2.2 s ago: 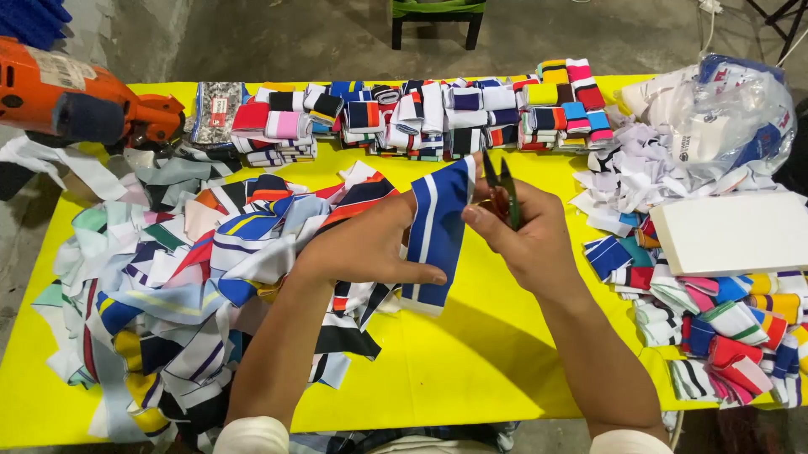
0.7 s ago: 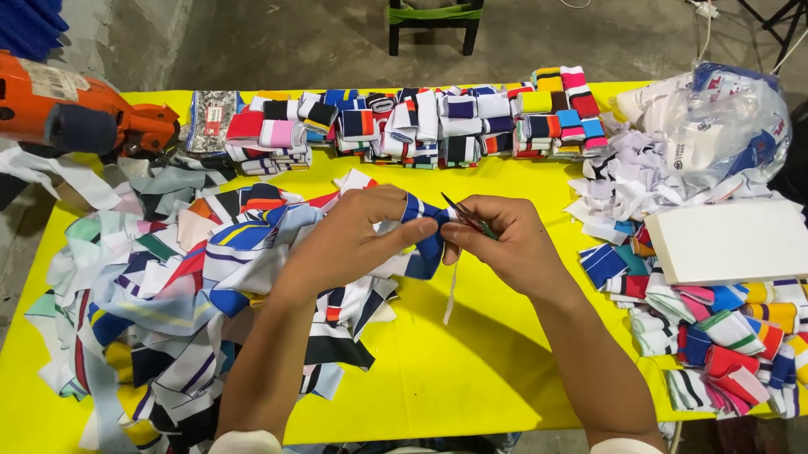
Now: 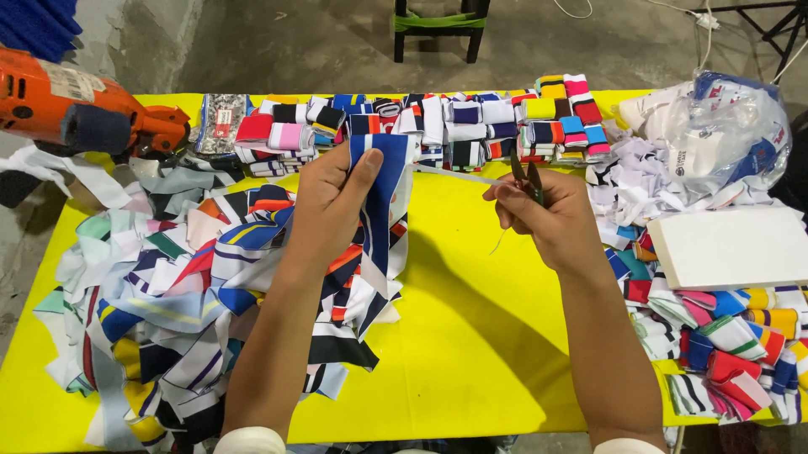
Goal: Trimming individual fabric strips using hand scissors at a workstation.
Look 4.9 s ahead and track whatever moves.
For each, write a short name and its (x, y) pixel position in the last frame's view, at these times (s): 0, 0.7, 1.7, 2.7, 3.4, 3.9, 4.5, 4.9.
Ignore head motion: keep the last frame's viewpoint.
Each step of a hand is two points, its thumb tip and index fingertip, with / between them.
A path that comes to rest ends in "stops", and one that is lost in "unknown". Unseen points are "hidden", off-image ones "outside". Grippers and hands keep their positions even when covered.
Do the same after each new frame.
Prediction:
blue fabric strip with white stripes: (383, 195) (447, 219) (435, 226) (431, 173) (413, 221) (415, 220) (414, 214) (421, 211)
small dark thread scissors: (528, 182) (501, 190) (483, 209) (480, 132) (441, 208) (441, 212) (447, 204) (450, 200)
left hand: (363, 161)/(384, 163) (453, 204)/(451, 176) (435, 184)/(444, 202) (443, 130)/(451, 136) (415, 215)/(415, 211) (415, 225)/(416, 204) (413, 219)/(412, 200) (414, 209)/(424, 207)
right hand: (499, 193)/(489, 194) (470, 202)/(468, 204) (459, 218)/(459, 223) (452, 148)/(451, 156) (426, 219)/(430, 227) (425, 223)/(431, 232) (430, 207)/(431, 219) (436, 207)/(438, 215)

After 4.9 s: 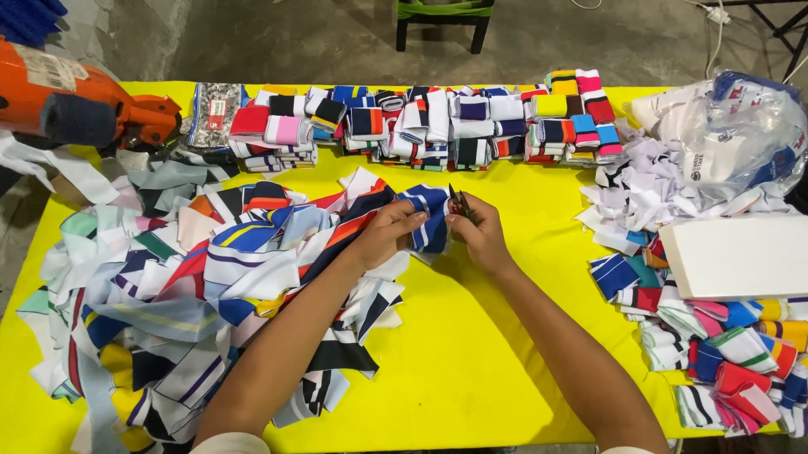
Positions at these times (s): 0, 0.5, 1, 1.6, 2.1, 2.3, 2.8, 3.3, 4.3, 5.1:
blue fabric strip with white stripes: (428, 217) (426, 219) (406, 204) (413, 202) (410, 210) (412, 207) (413, 202) (421, 206) stops
small dark thread scissors: (460, 206) (460, 198) (436, 219) (437, 218) (433, 222) (432, 225) (438, 219) (441, 219) stops
left hand: (422, 215)/(432, 212) (414, 207)/(423, 209) (394, 190)/(398, 183) (418, 209)/(411, 186) (412, 202)/(414, 191) (411, 197)/(414, 186) (418, 203)/(412, 187) (426, 208)/(420, 193) (423, 207)/(414, 195) (428, 212)/(420, 197)
right hand: (445, 213)/(447, 221) (446, 204)/(444, 213) (451, 218)/(426, 228) (451, 219)/(424, 232) (449, 224)/(424, 235) (445, 221)/(421, 235) (448, 222)/(433, 241) (451, 221)/(437, 240) stops

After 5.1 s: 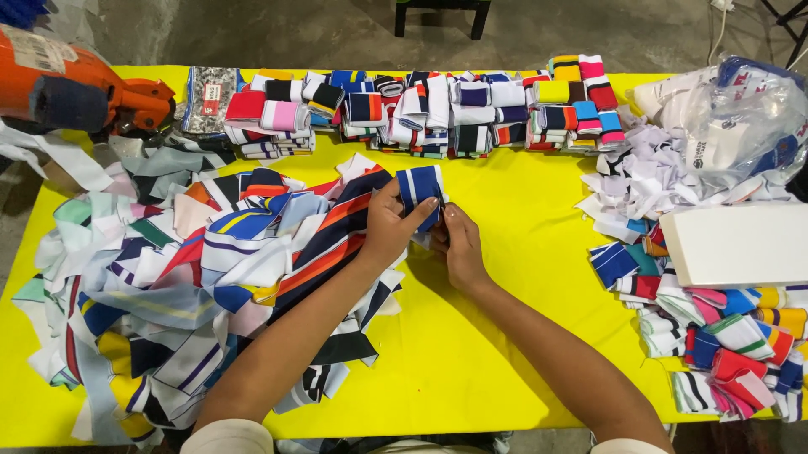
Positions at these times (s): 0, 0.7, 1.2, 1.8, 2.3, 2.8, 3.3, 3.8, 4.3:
small dark thread scissors: (443, 206) (444, 206) (443, 203) (447, 208) (448, 209) (445, 210) (448, 211) (446, 210) (483, 183)
left hand: (425, 198)/(417, 184) (428, 201)/(419, 182) (428, 201)/(415, 179) (433, 211)/(421, 185) (434, 212)/(423, 187) (437, 216)/(423, 187) (439, 217)/(423, 187) (437, 216)/(423, 188) (428, 207)/(412, 171)
right hand: (452, 209)/(438, 227) (454, 203)/(440, 224) (453, 204)/(440, 226) (454, 201)/(443, 228) (454, 203)/(444, 229) (449, 200)/(442, 227) (450, 196)/(441, 226) (448, 197)/(440, 228) (484, 187)/(464, 212)

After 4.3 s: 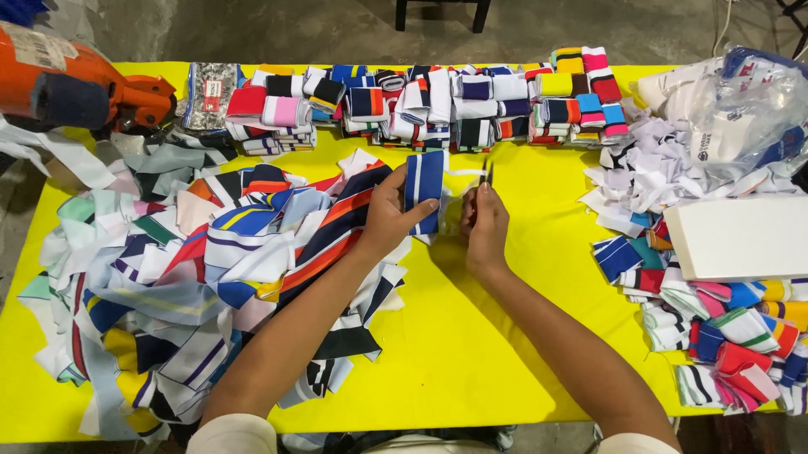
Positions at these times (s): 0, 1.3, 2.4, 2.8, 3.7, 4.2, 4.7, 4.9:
blue fabric strip with white stripes: (424, 189) (430, 206) (412, 192) (428, 204) (429, 211) (427, 210) stops
small dark thread scissors: (485, 177) (483, 199) (562, 174) (455, 213) (461, 211) (457, 216) (471, 206) (462, 213)
left hand: (430, 202)/(413, 166) (427, 195)/(434, 190) (396, 181)/(409, 190) (422, 197)/(429, 189) (427, 194)/(428, 187) (424, 192)/(432, 207) (415, 201)/(421, 200) (421, 203)/(431, 192)
right hand: (487, 181)/(466, 206) (457, 196)/(473, 173) (532, 167)/(530, 164) (432, 201)/(432, 209) (440, 199)/(439, 216) (435, 205)/(443, 229) (451, 195)/(441, 204) (440, 203)/(434, 211)

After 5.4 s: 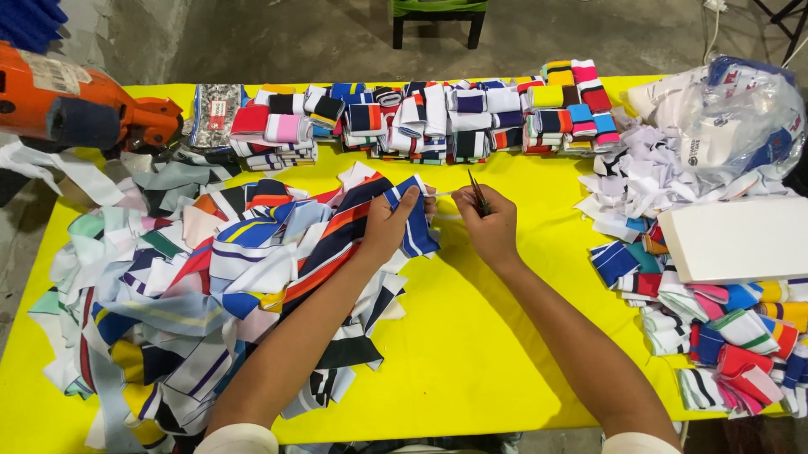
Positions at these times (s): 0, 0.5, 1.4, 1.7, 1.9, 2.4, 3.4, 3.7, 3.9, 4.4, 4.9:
blue fabric strip with white stripes: (412, 213) (409, 211) (411, 205) (410, 202) (408, 202) (402, 198) (411, 197) (422, 199) stops
small dark thread scissors: (478, 197) (464, 193) (431, 211) (432, 211) (432, 211) (437, 205) (433, 212) (439, 209) stops
left hand: (405, 195)/(411, 195) (400, 190)/(407, 182) (411, 190)/(424, 177) (407, 190)/(418, 173) (406, 191)/(415, 171) (397, 187)/(399, 178) (413, 182)/(424, 167) (423, 200)/(429, 186) (421, 205)/(419, 190) (421, 204)/(417, 182) (420, 202)/(412, 181)
right hand: (455, 190)/(452, 201) (472, 194)/(454, 186) (440, 214)/(423, 219) (441, 214)/(423, 219) (441, 214)/(424, 218) (451, 210)/(431, 215) (445, 215)/(423, 216) (451, 213)/(430, 214) stops

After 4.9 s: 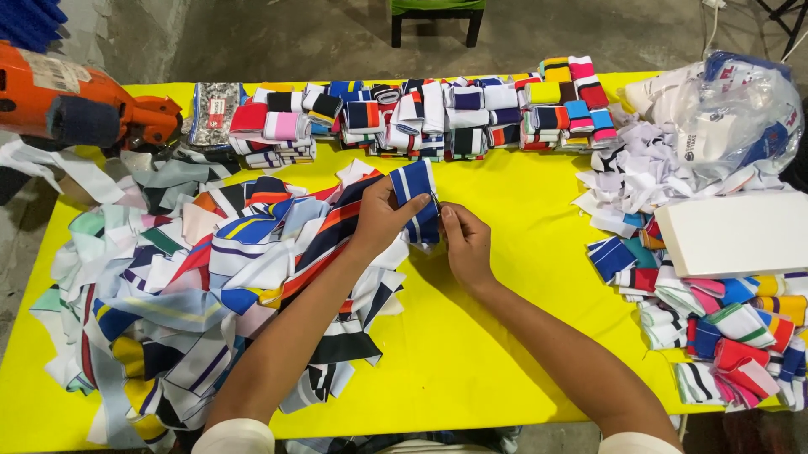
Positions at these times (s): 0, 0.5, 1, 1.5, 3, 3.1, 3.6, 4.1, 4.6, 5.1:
left hand: (418, 198)/(409, 178) (420, 199)/(409, 174) (421, 199)/(411, 176) (426, 201)/(415, 176) (431, 202)/(414, 177) (430, 200)/(414, 175) (424, 198)/(410, 173) (427, 199)/(411, 174) (432, 201)/(414, 174) (435, 202)/(416, 173)
right hand: (447, 210)/(429, 211) (452, 209)/(432, 220) (451, 210)/(431, 222) (449, 210)/(433, 224) (452, 212)/(434, 226) stops

